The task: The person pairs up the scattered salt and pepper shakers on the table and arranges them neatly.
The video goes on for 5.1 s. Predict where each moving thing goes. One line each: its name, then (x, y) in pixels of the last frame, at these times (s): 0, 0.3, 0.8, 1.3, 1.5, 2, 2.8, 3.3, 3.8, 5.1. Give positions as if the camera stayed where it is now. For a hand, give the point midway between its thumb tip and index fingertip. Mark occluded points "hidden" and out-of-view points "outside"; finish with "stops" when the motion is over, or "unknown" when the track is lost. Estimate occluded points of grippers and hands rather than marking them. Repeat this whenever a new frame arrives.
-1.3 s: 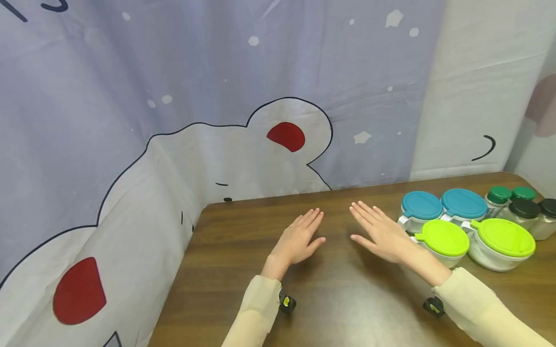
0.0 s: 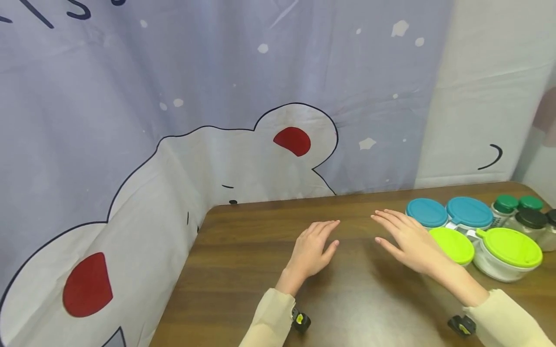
left hand: (335, 230) (340, 230) (349, 232) (357, 233) (360, 234) (367, 231) (374, 229) (389, 234) (398, 237) (415, 243)
right hand: (370, 227) (378, 227) (392, 225) (404, 225) (411, 224) (426, 223) (453, 217) (473, 210) (485, 209) (517, 203)

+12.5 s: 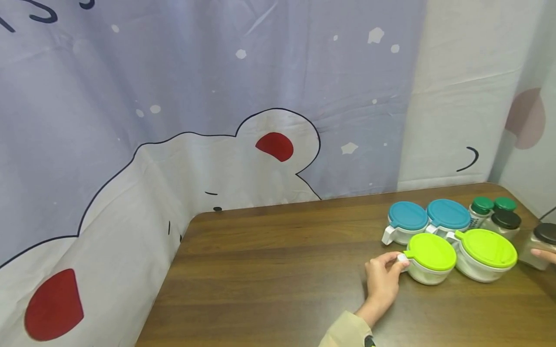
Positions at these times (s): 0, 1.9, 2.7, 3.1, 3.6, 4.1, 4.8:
small white seasoning pot with lime green lid: (430, 258) (414, 257) (401, 253) (392, 252) (384, 251) (376, 251) (363, 249)
glass shaker with black lid: hidden hidden hidden hidden hidden (469, 224) (440, 229)
left hand: (401, 256) (385, 254) (371, 251) (363, 250) (356, 252) (349, 253) (338, 252)

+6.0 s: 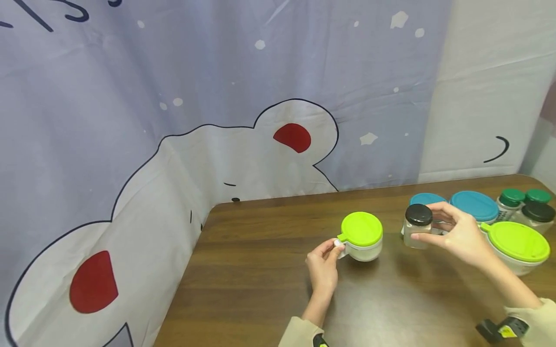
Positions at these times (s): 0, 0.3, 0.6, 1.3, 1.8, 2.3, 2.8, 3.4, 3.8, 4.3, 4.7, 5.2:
small white seasoning pot with lime green lid: (361, 236) (358, 234) (352, 232) (340, 230) (329, 230) (320, 230) (314, 228) (310, 224) (305, 221) (299, 218) (296, 216) (292, 216)
glass shaker with black lid: (418, 227) (408, 225) (399, 225) (384, 225) (371, 225) (358, 224) (350, 222) (342, 219) (336, 217) (329, 215) (324, 214) (320, 213)
left hand: (337, 240) (333, 238) (329, 237) (317, 236) (308, 238) (300, 238) (295, 236) (292, 232) (288, 229) (282, 226) (278, 223) (275, 223)
right hand: (412, 224) (402, 223) (395, 223) (378, 223) (365, 222) (352, 222) (344, 219) (337, 217) (330, 214) (324, 213) (319, 211) (316, 210)

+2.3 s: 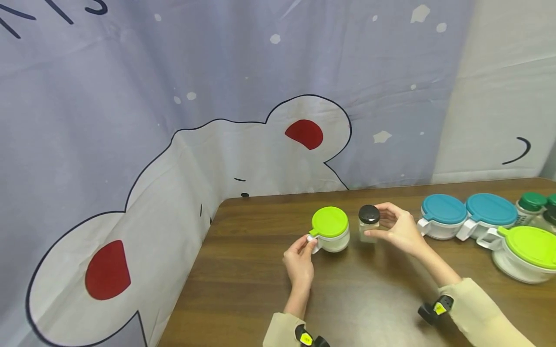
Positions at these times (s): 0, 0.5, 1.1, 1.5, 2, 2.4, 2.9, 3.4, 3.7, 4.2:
small white seasoning pot with lime green lid: (330, 228) (324, 226) (319, 222) (315, 219) (309, 216) (305, 213) (301, 213) (297, 211) (293, 210) (290, 211)
glass shaker with black lid: (369, 224) (361, 221) (352, 218) (346, 215) (339, 214) (334, 212) (330, 211) (324, 211) (321, 210) (317, 210)
left hand: (309, 236) (304, 233) (301, 229) (297, 226) (291, 222) (287, 220) (284, 219) (279, 217) (276, 217) (274, 217)
right hand: (363, 221) (355, 218) (347, 216) (341, 213) (334, 211) (329, 209) (326, 208) (321, 208) (317, 207) (313, 207)

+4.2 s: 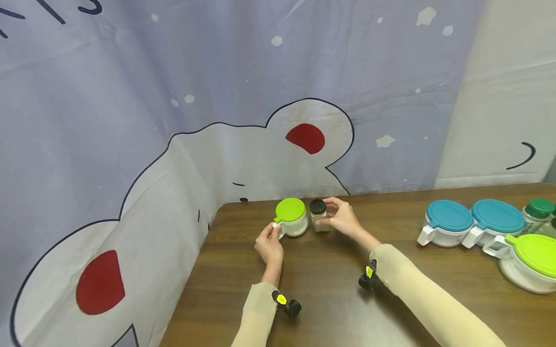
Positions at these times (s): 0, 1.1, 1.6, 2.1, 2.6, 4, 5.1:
glass shaker with black lid: (319, 216) (312, 215) (309, 215) stops

